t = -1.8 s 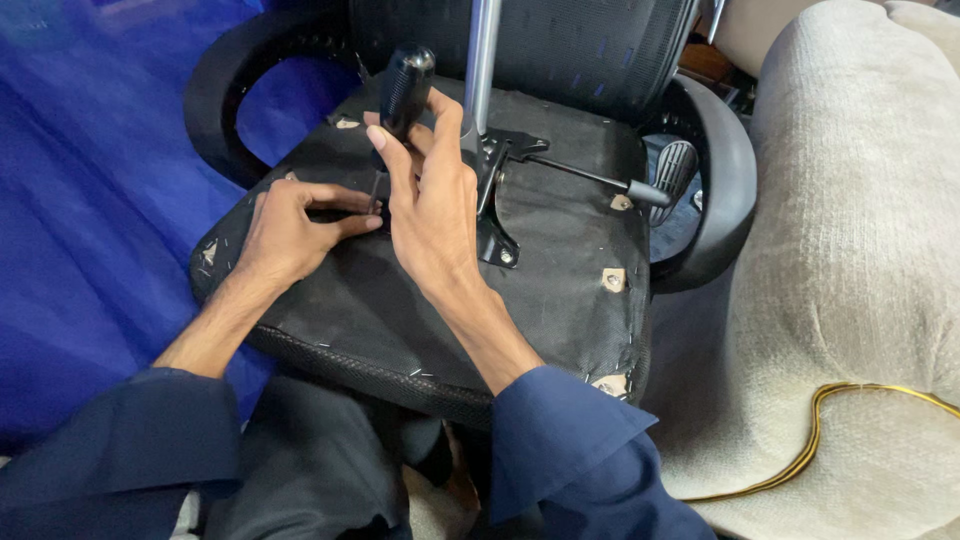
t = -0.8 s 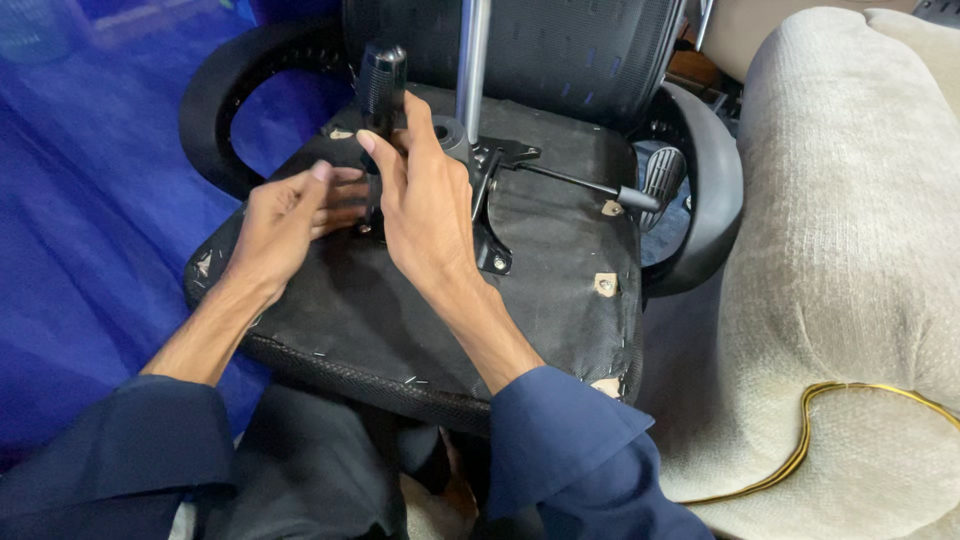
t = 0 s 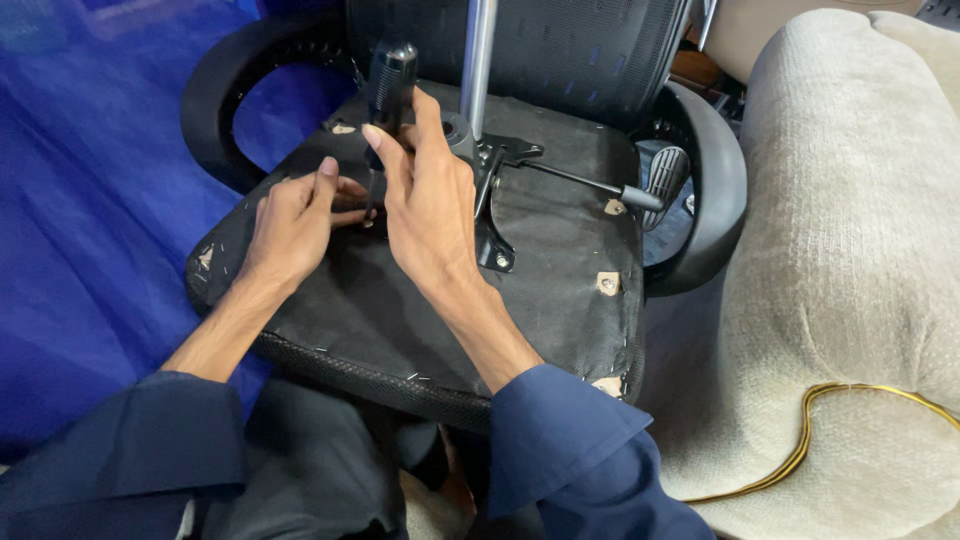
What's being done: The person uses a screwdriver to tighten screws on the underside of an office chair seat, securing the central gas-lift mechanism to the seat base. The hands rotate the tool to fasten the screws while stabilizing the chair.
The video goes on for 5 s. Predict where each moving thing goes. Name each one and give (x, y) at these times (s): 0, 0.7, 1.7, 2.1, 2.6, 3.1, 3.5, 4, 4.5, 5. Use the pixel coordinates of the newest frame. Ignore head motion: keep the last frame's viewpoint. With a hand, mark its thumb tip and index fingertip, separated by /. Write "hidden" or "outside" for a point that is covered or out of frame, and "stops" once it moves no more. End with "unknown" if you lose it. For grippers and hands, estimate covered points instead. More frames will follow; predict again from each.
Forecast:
black-handled screwdriver: (386, 111) (374, 109) (395, 129) (393, 140) (385, 138) (403, 125) (395, 124) (381, 115) (384, 115) (376, 112)
left hand: (335, 165)/(359, 193) (367, 193)/(369, 171) (366, 185)/(374, 167) (374, 197)/(370, 181) (383, 204)/(390, 194) (350, 224)/(367, 189) (356, 225)/(369, 192) (360, 229)/(369, 194) (365, 216)/(369, 192) (364, 221)/(369, 194)
right hand: (377, 136)/(406, 82) (376, 146)/(418, 85) (381, 151)/(416, 99) (360, 155)/(400, 133) (379, 163)/(405, 110) (399, 146)/(428, 93) (391, 147)/(419, 89) (377, 139)/(399, 72) (387, 146)/(405, 75) (386, 146)/(402, 62)

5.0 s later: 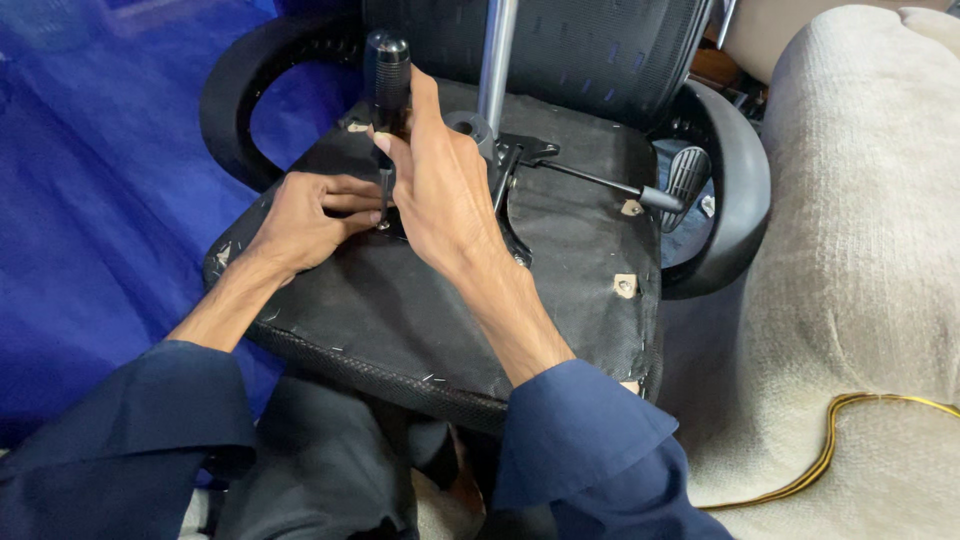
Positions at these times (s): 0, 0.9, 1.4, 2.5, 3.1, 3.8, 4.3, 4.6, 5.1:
black-handled screwdriver: (389, 111) (385, 108) (388, 108) (377, 107) (364, 109) (364, 107) (369, 105) (367, 105) (373, 109)
left hand: (375, 220)/(380, 193) (373, 222)/(389, 192) (382, 207)/(379, 189) (369, 190)/(372, 178) (379, 208)/(376, 198) (380, 193)/(386, 183) (387, 193)/(381, 191) (386, 196)/(371, 195) (382, 188)/(386, 178)
right hand: (398, 145)/(414, 61) (385, 134)/(412, 63) (382, 126)/(409, 55) (381, 130)/(399, 36) (350, 141)/(371, 84) (370, 143)/(394, 74) (363, 129)/(389, 68) (347, 143)/(381, 97) (368, 135)/(390, 77)

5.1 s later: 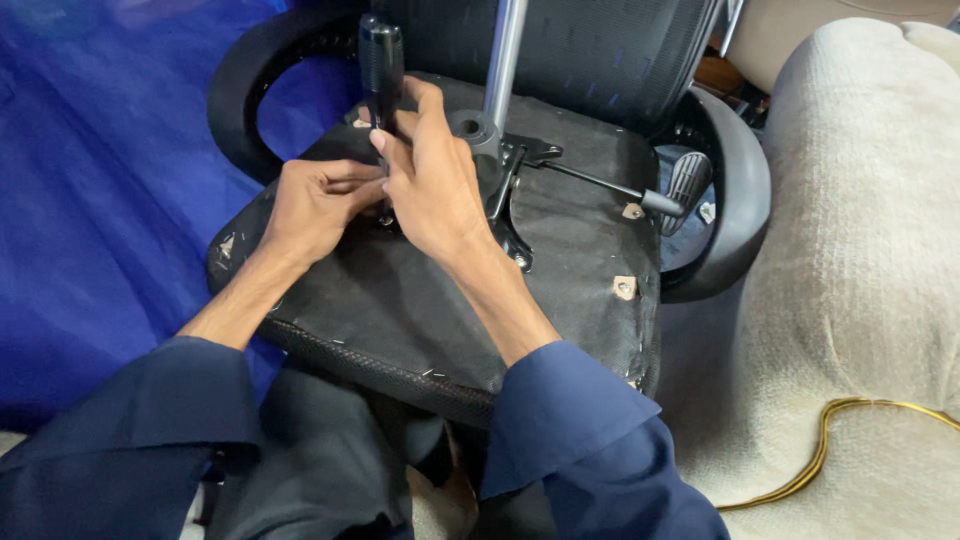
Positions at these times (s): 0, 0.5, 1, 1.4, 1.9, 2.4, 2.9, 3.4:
black-handled screwdriver: (382, 105) (386, 111) (402, 111) (412, 121) (407, 131) (393, 123) (409, 119) (413, 118)
right hand: (376, 130)/(401, 73) (366, 137)/(394, 96) (373, 134)/(402, 126) (394, 142)/(427, 104) (374, 151)/(421, 127) (367, 134)/(391, 110) (398, 136)/(444, 69) (386, 130)/(435, 80)

